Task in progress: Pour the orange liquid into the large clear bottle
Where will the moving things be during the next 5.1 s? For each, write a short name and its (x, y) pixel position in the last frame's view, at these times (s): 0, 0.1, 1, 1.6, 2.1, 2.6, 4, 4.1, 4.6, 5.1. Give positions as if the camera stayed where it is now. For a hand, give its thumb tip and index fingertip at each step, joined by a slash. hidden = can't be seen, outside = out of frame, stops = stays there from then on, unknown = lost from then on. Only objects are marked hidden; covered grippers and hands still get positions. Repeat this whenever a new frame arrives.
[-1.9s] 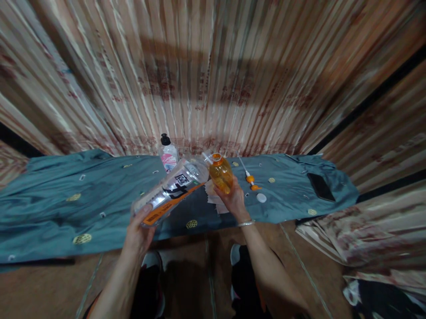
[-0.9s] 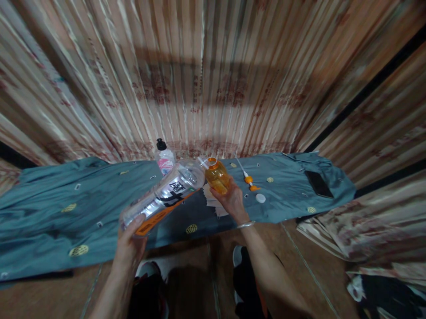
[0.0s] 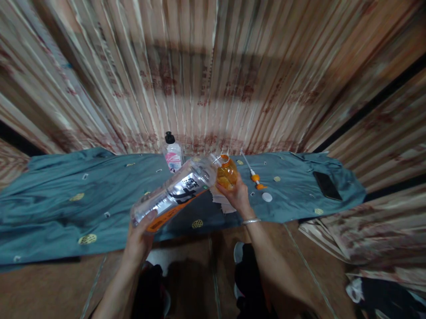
left hand: (158, 205)/(155, 189) (161, 208)/(156, 192) (167, 217)/(150, 196) (163, 220)/(144, 198) unknown

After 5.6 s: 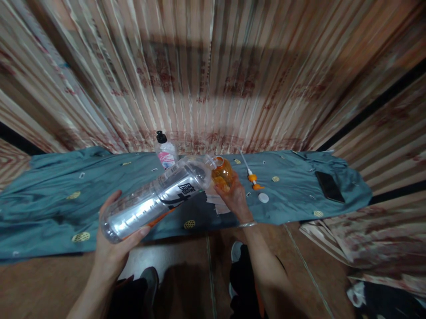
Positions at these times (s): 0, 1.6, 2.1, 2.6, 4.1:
left hand: (153, 224)/(120, 192) (143, 225)/(113, 194) (145, 226)/(110, 192) (148, 224)/(112, 197) (158, 233)/(119, 194)

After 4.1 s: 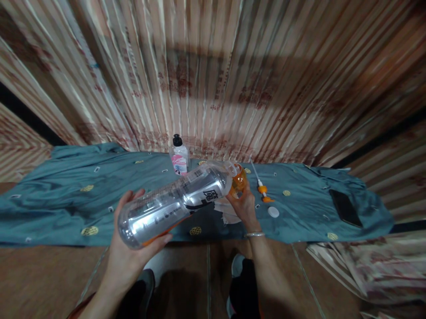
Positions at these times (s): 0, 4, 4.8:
left hand: (165, 236)/(132, 191) (160, 234)/(132, 201) (161, 234)/(133, 201)

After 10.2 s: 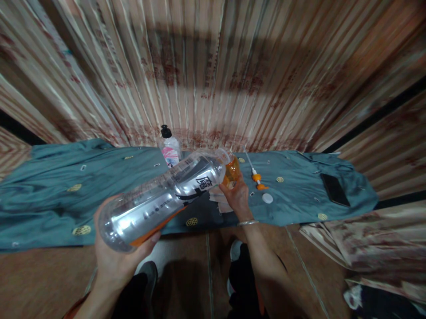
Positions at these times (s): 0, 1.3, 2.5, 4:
large clear bottle with silver and orange label: (163, 198) (171, 194) (170, 192) (175, 194)
left hand: (159, 229)/(116, 201) (160, 220)/(144, 195) (155, 215)/(146, 194) (171, 225)/(159, 197)

